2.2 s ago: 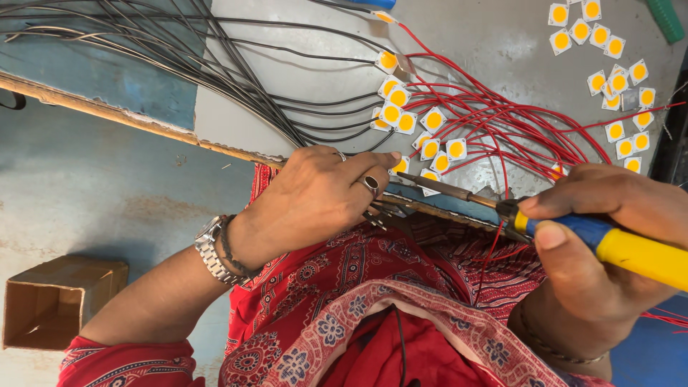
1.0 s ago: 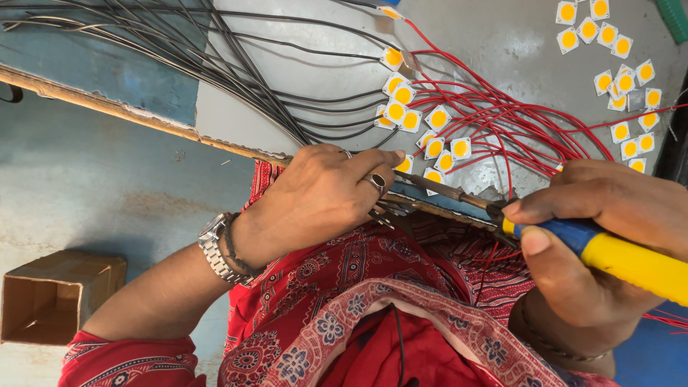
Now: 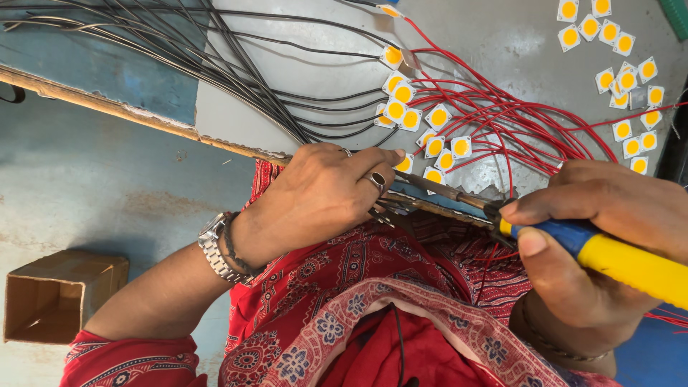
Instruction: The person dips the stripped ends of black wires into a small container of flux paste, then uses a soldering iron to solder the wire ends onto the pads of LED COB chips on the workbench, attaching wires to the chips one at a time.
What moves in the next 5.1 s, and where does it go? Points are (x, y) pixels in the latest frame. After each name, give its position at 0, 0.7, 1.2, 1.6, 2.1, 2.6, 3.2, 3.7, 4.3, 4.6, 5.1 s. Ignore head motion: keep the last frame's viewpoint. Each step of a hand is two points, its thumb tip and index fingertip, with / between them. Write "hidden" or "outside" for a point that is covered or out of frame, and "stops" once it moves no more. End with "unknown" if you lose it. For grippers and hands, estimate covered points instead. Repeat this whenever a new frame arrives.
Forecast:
yellow and blue soldering iron: (535, 229) (554, 233) (544, 232) (592, 233) (543, 106) (488, 126) (479, 129) (468, 138) (617, 221) (592, 245) (554, 230)
bunch of black wires: (237, 83) (236, 82) (238, 83) (234, 80) (208, 53) (205, 58) (224, 74) (235, 78) stops
white and yellow LED chip: (403, 163) (403, 163) (403, 163) (403, 163) (391, 56) (408, 93) stops
white and yellow LED chip: (428, 139) (428, 139) (428, 139) (428, 139) (428, 139) (428, 139) (428, 139) (423, 158) stops
left hand: (363, 191)/(380, 170) (363, 186)/(384, 164) (363, 187)/(382, 167) (364, 187)/(380, 168) (366, 101)/(364, 68) (373, 128)/(384, 112) (376, 178)/(376, 160) (378, 190)/(390, 166) (373, 188)/(391, 161) (378, 188)/(398, 155) (383, 192)/(404, 153)
right hand: (522, 226)/(532, 205) (545, 227)/(554, 208) (536, 224)/(545, 206) (612, 237)/(620, 207) (503, 142)/(526, 119) (445, 154)/(472, 131) (436, 161)/(464, 137) (439, 165)/(455, 143) (606, 235)/(640, 228) (606, 250)/(622, 244) (548, 223)/(563, 214)

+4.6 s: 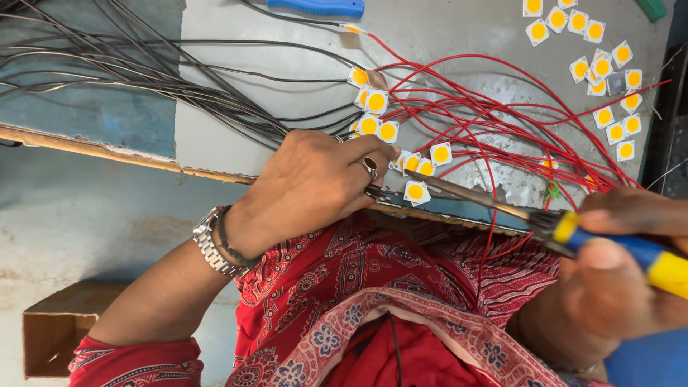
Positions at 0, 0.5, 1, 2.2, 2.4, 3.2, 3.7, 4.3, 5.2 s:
yellow and blue soldering iron: (583, 234) (539, 224) (528, 232) (527, 237) (537, 237) (550, 241) (584, 140) (484, 127) (472, 137)
bunch of black wires: (213, 102) (214, 99) (215, 102) (215, 105) (216, 105) (219, 107) (220, 105) (215, 100) (226, 116)
white and yellow LED chip: (400, 160) (400, 160) (400, 160) (400, 160) (400, 160) (400, 160) (400, 160) (398, 134) (409, 125)
left hand: (367, 195)/(382, 161) (372, 199)/(388, 159) (374, 198)/(380, 169) (380, 196)/(386, 169) (380, 199)/(383, 172) (379, 199)/(382, 177) (381, 199)/(377, 180) (382, 167)/(376, 154) (372, 187)/(380, 169)
right hand: (596, 238)/(612, 230) (531, 217)/(547, 207) (509, 223)/(521, 212) (510, 234)/(519, 219) (517, 229)/(529, 214) (539, 231)/(551, 219) (567, 184)/(582, 141) (438, 158)/(465, 138) (419, 168)/(451, 148)

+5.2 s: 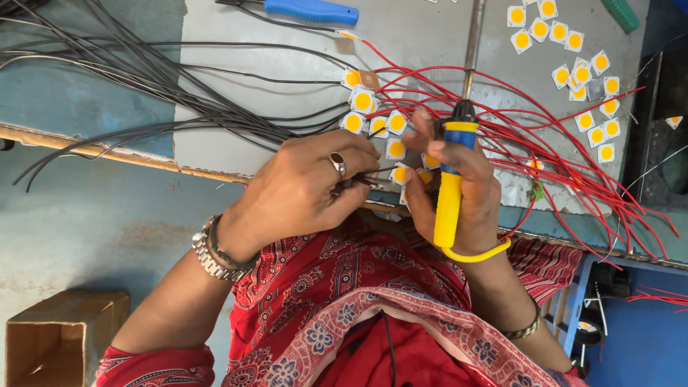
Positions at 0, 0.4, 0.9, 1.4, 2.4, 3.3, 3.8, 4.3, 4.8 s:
yellow and blue soldering iron: (459, 138) (454, 139) (470, 157) (545, 277) (521, 279) (594, 218) (547, 208) (539, 208) (530, 211)
bunch of black wires: (220, 116) (217, 116) (228, 127) (238, 136) (246, 135) (227, 118) stops
left hand: (363, 186)/(370, 169) (365, 181)/(365, 173) (355, 197)/(360, 184) (354, 185)/(352, 177) (357, 182)/(354, 174) (373, 178)/(377, 165) (372, 185)/(373, 172) (378, 187)/(367, 182) (379, 187)/(366, 182)
right hand: (409, 169)/(439, 148) (408, 172)/(434, 147) (438, 186)/(461, 165) (521, 278)/(537, 279) (497, 274)/(509, 274) (628, 232)/(627, 218) (546, 209)/(564, 203) (538, 209)/(551, 199) (522, 219)/(529, 203)

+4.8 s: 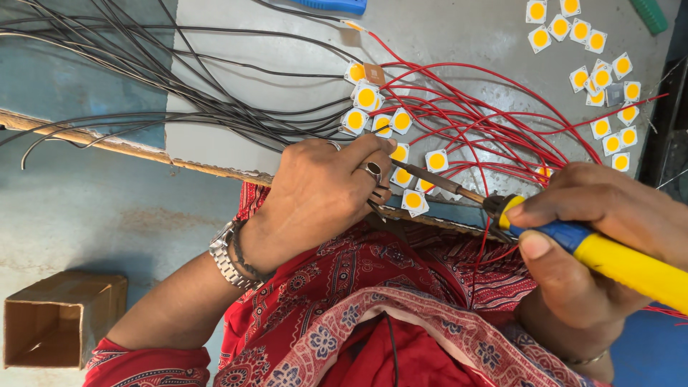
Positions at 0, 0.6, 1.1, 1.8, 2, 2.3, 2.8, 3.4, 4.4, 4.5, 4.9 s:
yellow and blue soldering iron: (535, 223) (531, 221) (530, 222) (598, 215) (591, 213) (545, 217) (531, 224) (533, 219) (501, 130) (492, 125) (496, 113)
white and yellow LED chip: (399, 153) (399, 153) (399, 153) (399, 153) (399, 153) (399, 153) (399, 153) (399, 153) (400, 151) (399, 147) (413, 119)
left hand: (379, 187)/(366, 181) (381, 186)/(366, 176) (381, 186)/(370, 175) (381, 186)/(369, 175) (382, 185)/(369, 174) (385, 186)/(369, 176) (383, 185)/(369, 174) (380, 182)/(368, 176) (388, 180)/(371, 168) (388, 173)/(376, 160) (380, 138)/(385, 119)
right hand: (526, 231)/(535, 213) (518, 232)/(526, 206) (512, 231)/(521, 201) (607, 240)/(599, 212) (597, 232)/(605, 208) (544, 224)/(556, 204) (519, 234)/(531, 213) (521, 228)/(535, 208) (470, 164)/(483, 146) (459, 157)/(473, 143) (450, 148)/(477, 123)

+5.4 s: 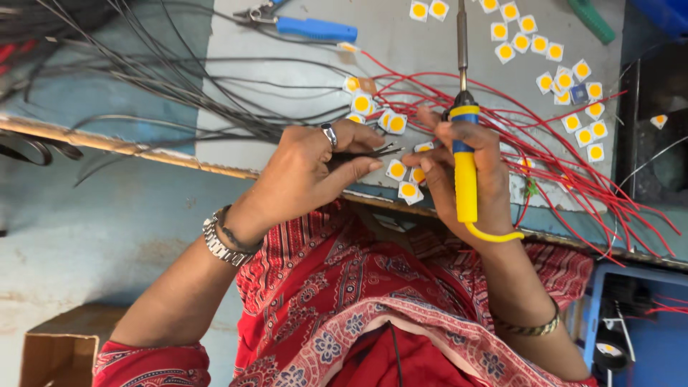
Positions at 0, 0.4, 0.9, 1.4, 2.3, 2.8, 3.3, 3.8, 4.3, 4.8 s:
yellow and blue soldering iron: (464, 120) (460, 125) (453, 135) (470, 138) (547, 213) (531, 186) (519, 162) (516, 165) (515, 179) (527, 197)
bunch of black wires: (220, 116) (223, 114) (229, 117) (238, 120) (243, 123) stops
left hand: (374, 164)/(378, 141) (363, 154)/(366, 140) (363, 189)/(368, 174) (363, 193)/(379, 173) (373, 207)/(372, 184) (374, 201)/(369, 182) (370, 195)/(376, 176) (370, 198)/(377, 176) (371, 202)/(378, 177) (371, 203)/(367, 180)
right hand: (429, 162)/(447, 133) (419, 165)/(443, 133) (406, 179)/(435, 145) (430, 180)/(455, 149) (575, 215)/(586, 210) (554, 179)/(550, 173) (532, 157)/(526, 156) (530, 169)/(524, 161) (527, 192)/(523, 177) (541, 206)/(543, 192)

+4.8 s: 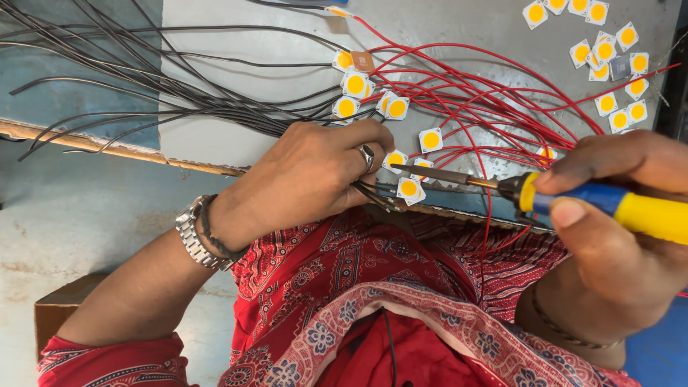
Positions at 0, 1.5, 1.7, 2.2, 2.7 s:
yellow and blue soldering iron: (550, 196) (568, 191) (630, 158) (486, 158) (472, 150)
bunch of black wires: (215, 105) (215, 103) (214, 104) (210, 101) (173, 94)
white and yellow LED chip: (396, 161) (396, 161) (396, 161) (401, 141) (396, 129)
left hand: (368, 192)/(364, 168) (368, 194)/(365, 163) (371, 188)/(360, 166) (378, 161)/(369, 142) (344, 99)/(345, 84)
right hand: (567, 209)/(570, 190) (592, 210)/(591, 188) (646, 200)/(637, 147) (418, 203)/(475, 173) (411, 183)/(450, 163)

